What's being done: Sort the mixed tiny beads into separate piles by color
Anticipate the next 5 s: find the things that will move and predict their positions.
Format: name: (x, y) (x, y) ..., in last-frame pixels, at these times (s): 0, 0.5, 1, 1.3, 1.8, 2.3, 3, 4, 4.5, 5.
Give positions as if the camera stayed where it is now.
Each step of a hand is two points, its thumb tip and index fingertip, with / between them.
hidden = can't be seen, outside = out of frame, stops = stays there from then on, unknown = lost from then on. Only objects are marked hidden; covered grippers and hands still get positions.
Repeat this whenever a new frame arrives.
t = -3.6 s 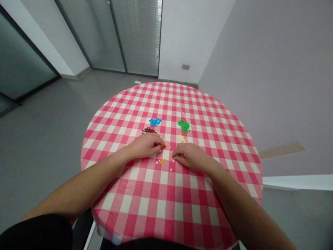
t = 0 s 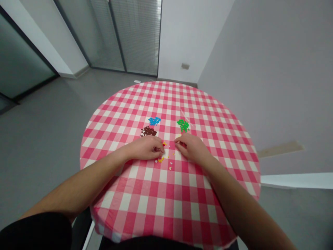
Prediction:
cream bead: hidden (164, 159) (172, 146) (182, 148) (182, 144) (181, 141) hidden hidden hidden hidden
cream bead: hidden hidden hidden hidden hidden hidden (166, 158) (183, 143) (181, 142) hidden
left hand: (160, 154)/(164, 157) (160, 151)/(162, 155) (159, 151)/(162, 155) (160, 151)/(162, 156) (159, 151)/(162, 156) (160, 151)/(162, 155) (158, 145)/(161, 148) stops
right hand: (176, 144)/(174, 144) (165, 159)/(164, 161) (173, 146)/(172, 149) (184, 147)/(187, 152) (184, 143)/(185, 148) (182, 141)/(184, 143) (167, 158)/(167, 161) (186, 142)/(185, 143) (183, 142)/(184, 144) (175, 163)/(171, 165)

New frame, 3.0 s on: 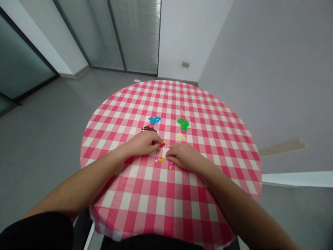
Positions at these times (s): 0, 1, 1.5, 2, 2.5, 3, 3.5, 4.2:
cream bead: (166, 157) (183, 143) (181, 141) hidden hidden hidden hidden hidden
cream bead: (170, 167) (170, 167) (170, 167) (170, 167) (169, 162) (181, 144) hidden hidden
left hand: (158, 144)/(162, 148) (158, 144)/(162, 147) (158, 144)/(162, 147) (158, 143)/(162, 146) (157, 142)/(161, 145) (153, 137)/(157, 140) (157, 141)/(160, 144) (160, 144)/(159, 148)
right hand: (168, 157)/(168, 161) (186, 141)/(185, 142) (184, 141)/(184, 143) (175, 162)/(171, 164) (171, 161)/(170, 165) (186, 144)/(182, 146) unknown

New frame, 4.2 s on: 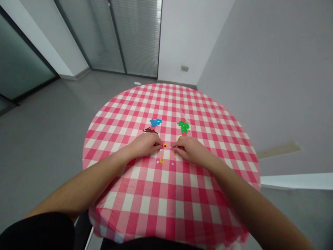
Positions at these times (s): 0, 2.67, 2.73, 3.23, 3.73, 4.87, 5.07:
red bead: (165, 146) (172, 125) (170, 125) stops
left hand: (161, 146)/(160, 150) (157, 136)/(157, 140) (157, 135)/(157, 139) (160, 139)/(161, 143) (159, 137)/(160, 142) (155, 135)/(157, 140) (157, 141)/(158, 147)
right hand: (174, 149)/(171, 150) (173, 126)/(173, 127) (172, 125)/(171, 126) (175, 126)/(172, 129) (170, 134)/(166, 136) (168, 127)/(168, 130) (171, 139)/(168, 140)

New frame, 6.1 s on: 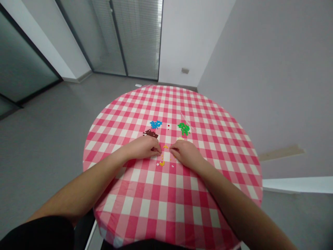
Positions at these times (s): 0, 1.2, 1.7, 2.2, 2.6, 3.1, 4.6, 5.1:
pale pink bead: (173, 165) (172, 165) (169, 166) (160, 160) (158, 157) hidden hidden hidden
left hand: (158, 153)/(161, 156) (156, 160)/(156, 164) (159, 162)/(161, 167) (152, 158)/(155, 165) (150, 160)/(153, 162) (155, 165)/(158, 165) (153, 151)/(154, 157) (165, 146)/(165, 148)
right hand: (170, 150)/(169, 151) (176, 165)/(175, 171) (174, 169)/(174, 174) (163, 162)/(162, 166) (159, 159)/(156, 161) (175, 150)/(173, 153) (158, 157)/(154, 159) (181, 140)/(178, 140)

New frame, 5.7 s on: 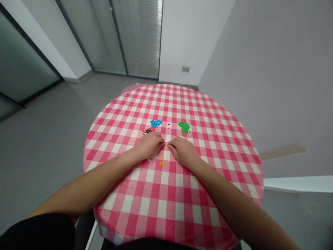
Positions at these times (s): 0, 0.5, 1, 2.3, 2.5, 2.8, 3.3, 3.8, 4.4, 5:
left hand: (164, 143)/(163, 146) (163, 144)/(164, 146) (162, 146)/(163, 148) (165, 141)/(165, 143) (165, 141)/(165, 143) (163, 149)/(165, 151) (163, 154)/(164, 159) (162, 143)/(163, 143) (162, 144)/(167, 145) (162, 144)/(165, 147)
right hand: (169, 145)/(169, 147) (171, 140)/(170, 143) (168, 145)/(168, 147) (170, 146)/(171, 149) (170, 146)/(170, 148) (174, 152)/(171, 154) (172, 157)/(170, 160) (171, 161)/(172, 164) (173, 147)/(173, 146) (172, 145)/(170, 146)

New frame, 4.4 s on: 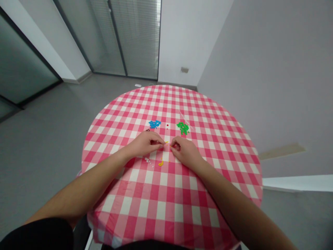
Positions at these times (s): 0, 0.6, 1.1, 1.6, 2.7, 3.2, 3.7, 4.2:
left hand: (161, 145)/(166, 146) (160, 144)/(164, 148) (163, 145)/(165, 147) (162, 145)/(166, 147) (161, 159)/(164, 162) (162, 149)/(165, 151) (165, 146)/(167, 147) (158, 162)/(160, 163)
right hand: (172, 147)/(172, 147) (171, 146)/(169, 147) (169, 147)/(170, 149) (172, 147)/(172, 150) (170, 157)/(168, 159) (169, 147)/(169, 150) (166, 157)/(166, 160) (165, 162)/(162, 163)

